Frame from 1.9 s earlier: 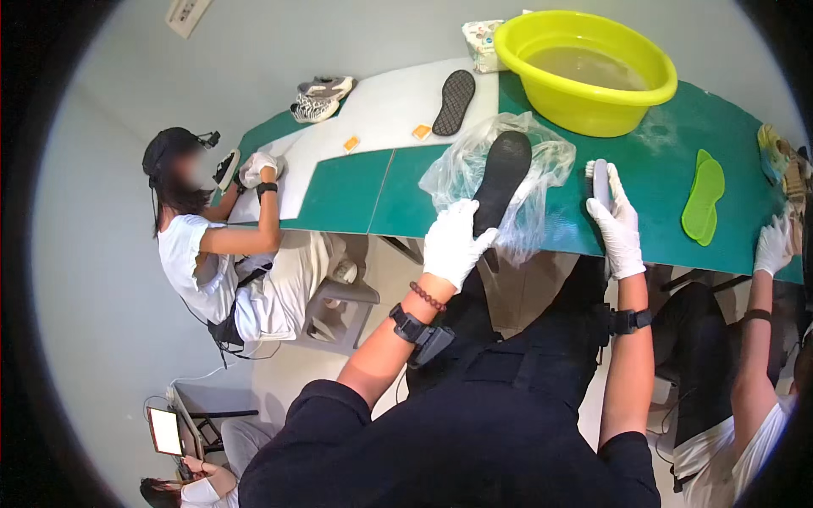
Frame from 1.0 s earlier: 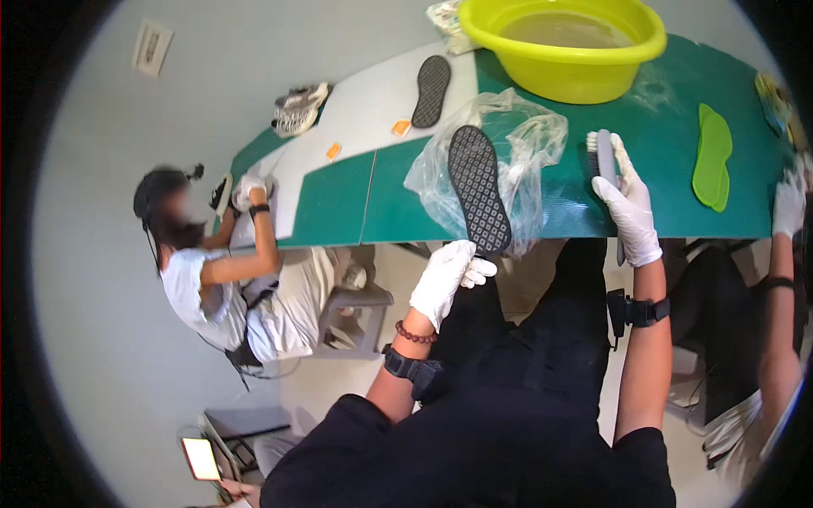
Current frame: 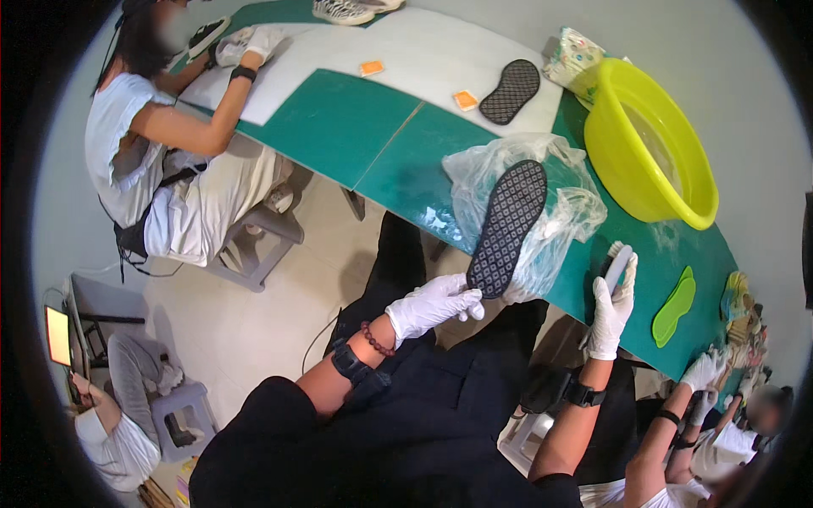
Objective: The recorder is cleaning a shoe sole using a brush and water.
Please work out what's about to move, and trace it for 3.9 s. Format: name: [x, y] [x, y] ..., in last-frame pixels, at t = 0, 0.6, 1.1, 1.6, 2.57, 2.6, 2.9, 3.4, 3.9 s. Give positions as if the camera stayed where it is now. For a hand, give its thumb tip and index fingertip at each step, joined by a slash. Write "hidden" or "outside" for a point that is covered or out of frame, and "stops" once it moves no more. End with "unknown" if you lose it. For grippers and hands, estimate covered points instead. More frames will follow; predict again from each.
black patterned insole: [507, 229] [504, 238] [496, 245] [500, 243] [498, 238] [500, 237] stops
grey shoe brush: [614, 279] [519, 297] [504, 307] [486, 325] [486, 308] [495, 288] [479, 326] [486, 315] [499, 277]
left hand: [480, 290]/[484, 294] [466, 295]/[484, 299] [476, 244]/[515, 260] [491, 251]/[519, 278] [497, 242]/[516, 271] [495, 239]/[515, 269] [501, 242]/[520, 277] [496, 241]/[511, 271] [496, 237]/[518, 266]
right hand: [597, 279]/[629, 251] [511, 329]/[540, 283] [495, 348]/[489, 330] [466, 357]/[455, 376] [474, 335]/[465, 354] [480, 321]/[470, 340] [461, 356]/[449, 378] [469, 340]/[454, 361] [479, 301]/[469, 308]

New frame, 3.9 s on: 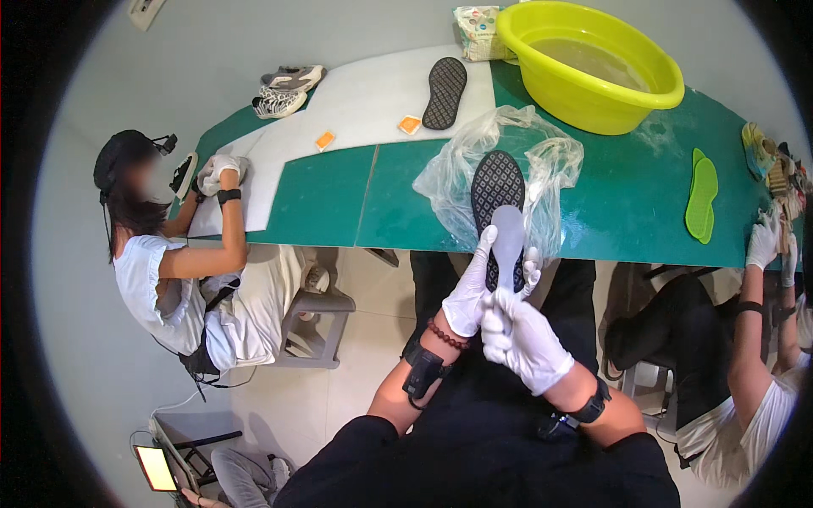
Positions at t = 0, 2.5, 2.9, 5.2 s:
grey shoe brush: [506, 260] [492, 248] [503, 236] [502, 225]
left hand: [490, 227]/[525, 243] [477, 259]/[503, 240] [477, 247]/[514, 248] [490, 269]/[507, 259]
right hand: [498, 290]/[492, 299] [472, 294]/[476, 297] [483, 276]/[483, 284] [460, 287]/[476, 286]

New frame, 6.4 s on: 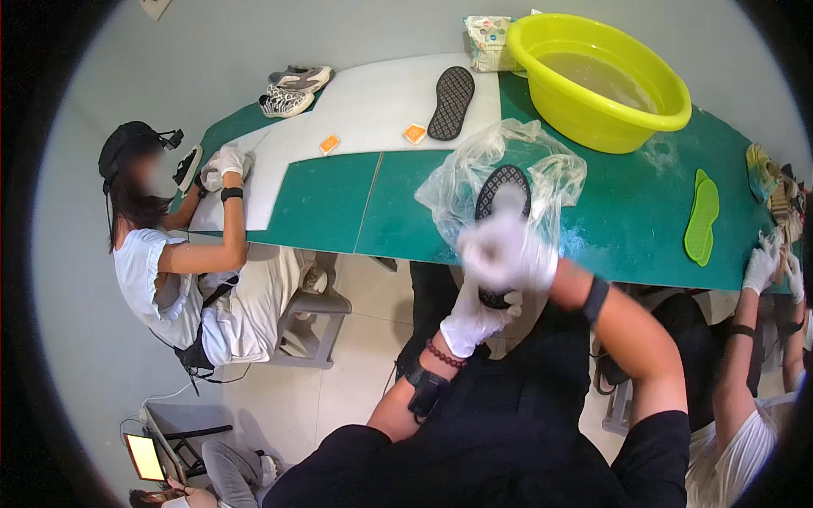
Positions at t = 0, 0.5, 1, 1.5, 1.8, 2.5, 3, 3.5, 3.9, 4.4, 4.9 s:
black patterned insole: [499, 235] [504, 236] [503, 237] [502, 238] [496, 237] [493, 229] [483, 216] [499, 206] [505, 204] stops
grey shoe brush: [506, 216] [498, 210] [502, 209] [516, 201] [518, 240] [555, 207] [557, 199] [556, 191] [523, 222] [497, 242] [510, 185]
left hand: [481, 256]/[513, 264] [487, 262]/[511, 263] [482, 252]/[506, 263] [474, 248]/[509, 260] [475, 249]/[510, 256] [482, 268]/[469, 230] [451, 266]/[451, 227] [474, 263]/[481, 220] [484, 274]/[497, 244] [500, 266]/[507, 256] [502, 264]/[514, 248]
right hand: [465, 255]/[476, 261] [457, 241]/[469, 246] [448, 255]/[462, 259] [462, 235]/[474, 241] [492, 269]/[500, 282] [595, 216]/[593, 202] [584, 226]/[579, 207] [577, 223]/[574, 192] [554, 246]/[546, 214] [527, 257]/[503, 220] [531, 200]/[516, 175]

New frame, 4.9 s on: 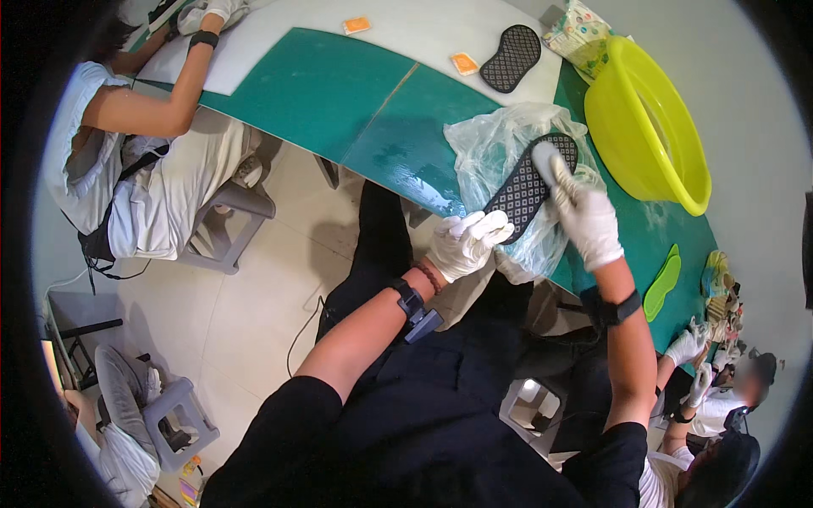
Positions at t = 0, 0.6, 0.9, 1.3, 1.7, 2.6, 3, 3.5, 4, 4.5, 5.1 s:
black patterned insole: [528, 188] [529, 182] [527, 187] [528, 186] [530, 185] [543, 196] stops
grey shoe brush: [555, 175] [511, 213] [567, 161] [562, 169] [548, 204] [592, 242] stops
left hand: [485, 237]/[509, 229] [487, 236]/[508, 232] [486, 233]/[509, 228] [487, 232]/[508, 227] [486, 232]/[508, 225] [547, 316]/[571, 290] [567, 333]/[580, 306] [559, 354]/[576, 343] [570, 349]/[594, 315] [569, 364]/[598, 318] [539, 342]/[554, 324]
right hand: [550, 195]/[548, 163] [525, 223]/[513, 195] [568, 172]/[563, 150] [559, 181]/[560, 158] [548, 218]/[554, 177] [658, 244]/[618, 178] [640, 258]/[616, 198] [634, 262]/[603, 197] [648, 277]/[618, 208] [639, 281]/[613, 216] [591, 304]/[630, 238]

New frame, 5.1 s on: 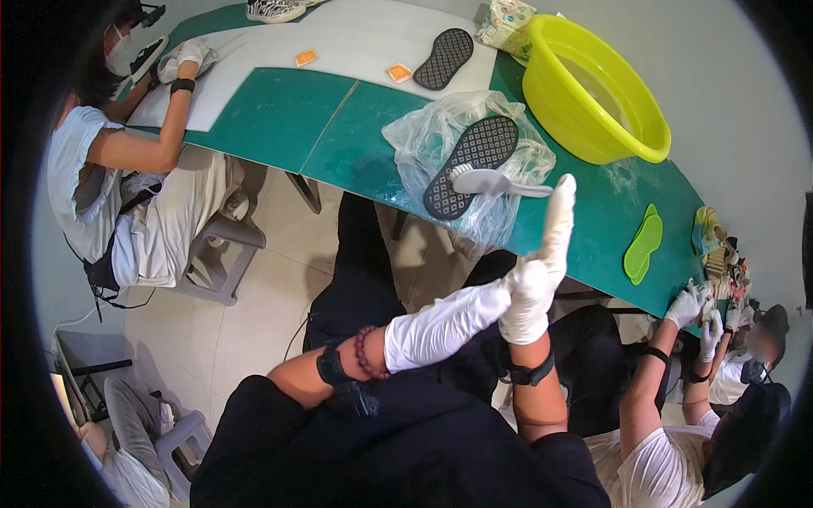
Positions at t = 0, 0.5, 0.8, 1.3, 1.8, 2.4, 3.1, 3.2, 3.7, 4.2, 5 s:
left hand: [491, 306]/[512, 291] [501, 262]/[529, 263] [524, 289]/[543, 274] [520, 291]/[537, 274] [521, 288]/[542, 267] [510, 291]/[525, 267] [522, 301]/[543, 272] [525, 293]/[542, 266] [525, 307]/[534, 258] [505, 298]/[518, 271] [517, 315]/[522, 283]
right hand: [526, 252]/[560, 183] [489, 252]/[476, 201] [501, 273]/[470, 267] [488, 261]/[475, 286] [516, 290]/[493, 283] [537, 261]/[507, 302] [543, 285]/[500, 211] [560, 271]/[518, 201] [559, 243]/[514, 183] [541, 256]/[496, 202] [547, 264]/[510, 215]

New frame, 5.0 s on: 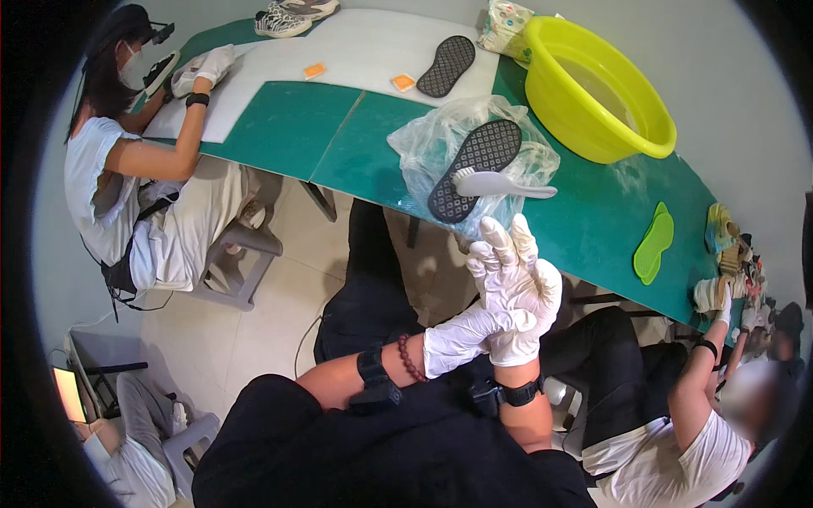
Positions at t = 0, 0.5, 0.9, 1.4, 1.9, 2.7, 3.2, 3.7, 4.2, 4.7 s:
grey shoe brush: [502, 185] [502, 185] [502, 185] [500, 186] [471, 197] [510, 140] [484, 161] [468, 189] [458, 196] [466, 194]
left hand: [522, 316]/[529, 285] [511, 307]/[516, 275] [505, 285]/[513, 260] [453, 231]/[468, 212] [458, 231]/[474, 219] [459, 229]/[476, 219] [460, 227]/[473, 221] stops
right hand: [550, 264]/[512, 216] [540, 267]/[502, 230] [527, 248]/[511, 214] [509, 208]/[499, 167] [476, 207]/[455, 172] [501, 150]/[493, 125] [481, 172]/[469, 142] [467, 193]/[452, 165] [454, 199]/[443, 173] [463, 202]/[452, 169]

